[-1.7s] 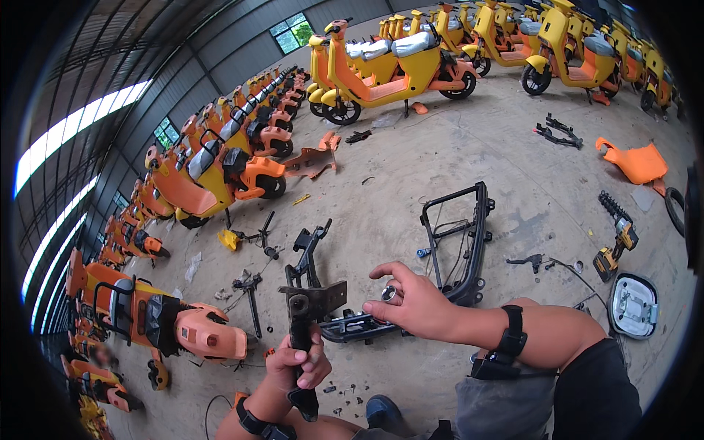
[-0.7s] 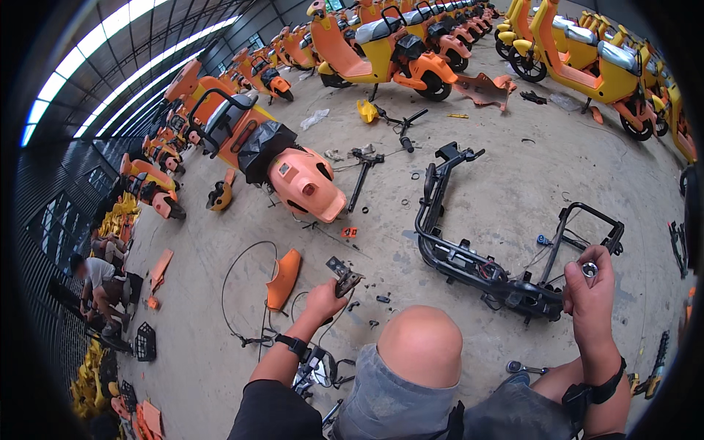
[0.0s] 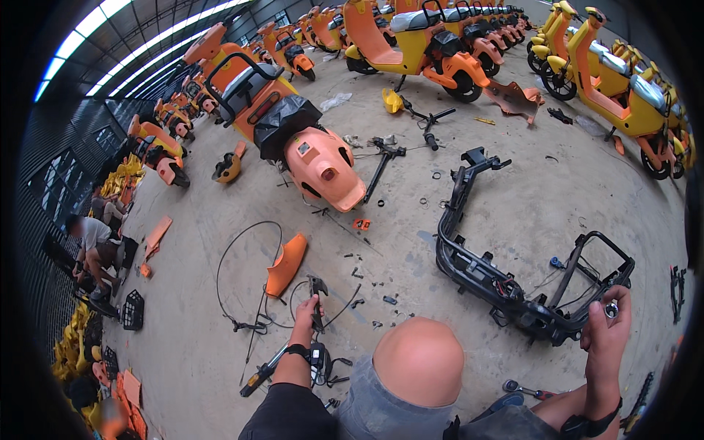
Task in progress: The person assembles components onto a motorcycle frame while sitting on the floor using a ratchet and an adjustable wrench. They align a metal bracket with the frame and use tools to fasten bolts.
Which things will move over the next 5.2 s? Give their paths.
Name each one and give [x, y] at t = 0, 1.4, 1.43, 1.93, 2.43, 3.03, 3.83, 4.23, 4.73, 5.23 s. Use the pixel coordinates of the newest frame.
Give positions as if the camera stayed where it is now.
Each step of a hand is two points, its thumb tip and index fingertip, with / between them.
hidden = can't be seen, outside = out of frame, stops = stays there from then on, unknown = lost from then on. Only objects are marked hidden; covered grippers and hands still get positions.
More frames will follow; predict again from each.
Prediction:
large chrome socket: [611, 311] [570, 314] [569, 317] [526, 334] [529, 344] [572, 305] [584, 298] [587, 298] [590, 296] [584, 291]
short metal bolt: hidden hidden hidden hidden hidden hidden [537, 300] [541, 300] [537, 299] [547, 274]
left hand: [317, 296]/[320, 301] [331, 295]/[324, 300] [332, 295]/[324, 300] [428, 281]/[420, 276] [531, 313]/[527, 343] [551, 286]/[548, 316] [546, 280]/[554, 296] [546, 285]/[558, 293] [546, 280]/[557, 284] [553, 253]/[552, 278]
right hand: [594, 304]/[605, 298] [549, 314]/[568, 301] [548, 316]/[566, 302] [508, 338]/[528, 316] [525, 357]/[541, 331] [563, 311]/[570, 289] [596, 291]/[601, 274] [602, 289]/[605, 275] [603, 288]/[606, 275] [599, 281]/[601, 270]

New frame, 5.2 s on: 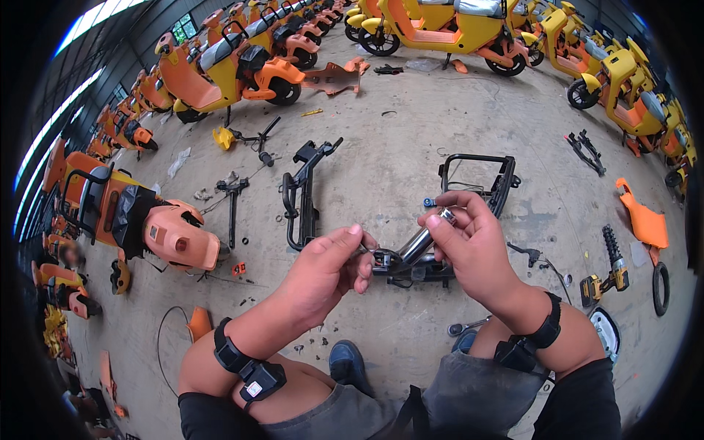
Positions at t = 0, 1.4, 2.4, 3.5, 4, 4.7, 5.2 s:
large chrome socket: [424, 238] [374, 248] [373, 260] [379, 246] [368, 253] [356, 238] [283, 295]
left hand: [355, 225]/[372, 247] [315, 437]/outside outside outside outside [266, 351]/[274, 353] [262, 295]/[285, 296]
right hand: [431, 220]/[437, 205] [379, 219]/[372, 228] [380, 229]/[375, 239] [386, 221]/[376, 226] [378, 224]/[370, 233] [371, 212]/[363, 224] [304, 279]/[296, 246]

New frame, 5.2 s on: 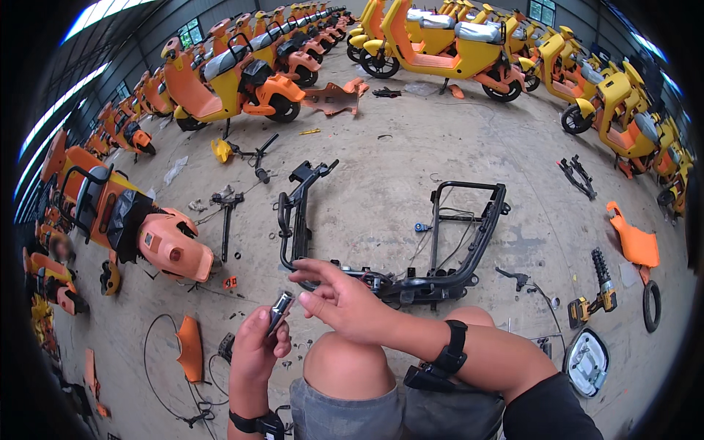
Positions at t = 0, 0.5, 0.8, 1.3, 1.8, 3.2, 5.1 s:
large chrome socket: [279, 311] [286, 343] [305, 291] [392, 209] [381, 216] hidden hidden
left hand: [259, 310]/[282, 312] [253, 334]/[279, 345] [254, 332]/[262, 340] [314, 368]/[306, 360] [311, 365]/[302, 354] [270, 408]/[265, 405] [351, 394]/[339, 380]
right hand: [302, 297]/[296, 265] [287, 346]/[282, 328] [314, 268]/[318, 277] [413, 200]/[407, 218] [402, 206]/[398, 222] [523, 403]/[523, 403] outside/[358, 339]

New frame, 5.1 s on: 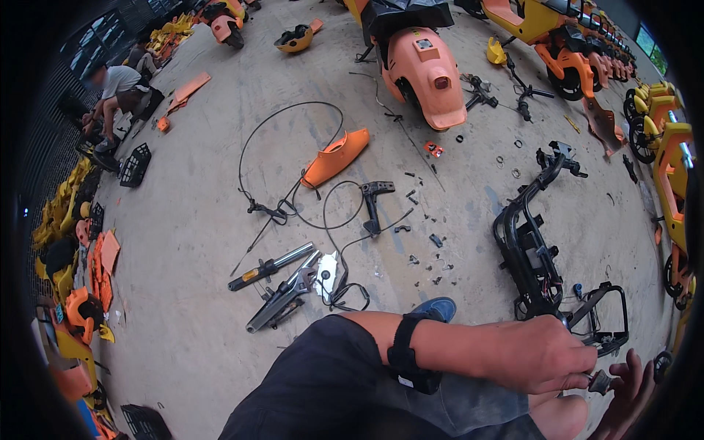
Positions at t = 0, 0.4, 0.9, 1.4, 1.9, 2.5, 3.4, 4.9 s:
black and silver module with cable: [328, 276] [328, 276] [309, 267] [300, 252] [491, 40] [580, 330] [632, 326] [638, 291]
small dark metal plate: [600, 383] [625, 326] [617, 337] [627, 337] [615, 321] hidden hidden hidden
left hand: [567, 384]/[577, 368] [402, 245]/[400, 238] [323, 271]/[312, 256] [292, 240]/[290, 233] [439, 9]/[441, 6] [575, 285]/[564, 285] [616, 260]/[608, 286] [619, 215]/[599, 210]
right hand: [612, 428]/[647, 359] [643, 350]/[652, 329] [629, 331]/[633, 320] [628, 335]/[631, 325] [617, 316]/[620, 301] [594, 321]/[603, 309] [627, 294]/[613, 303] [595, 288]/[583, 286]

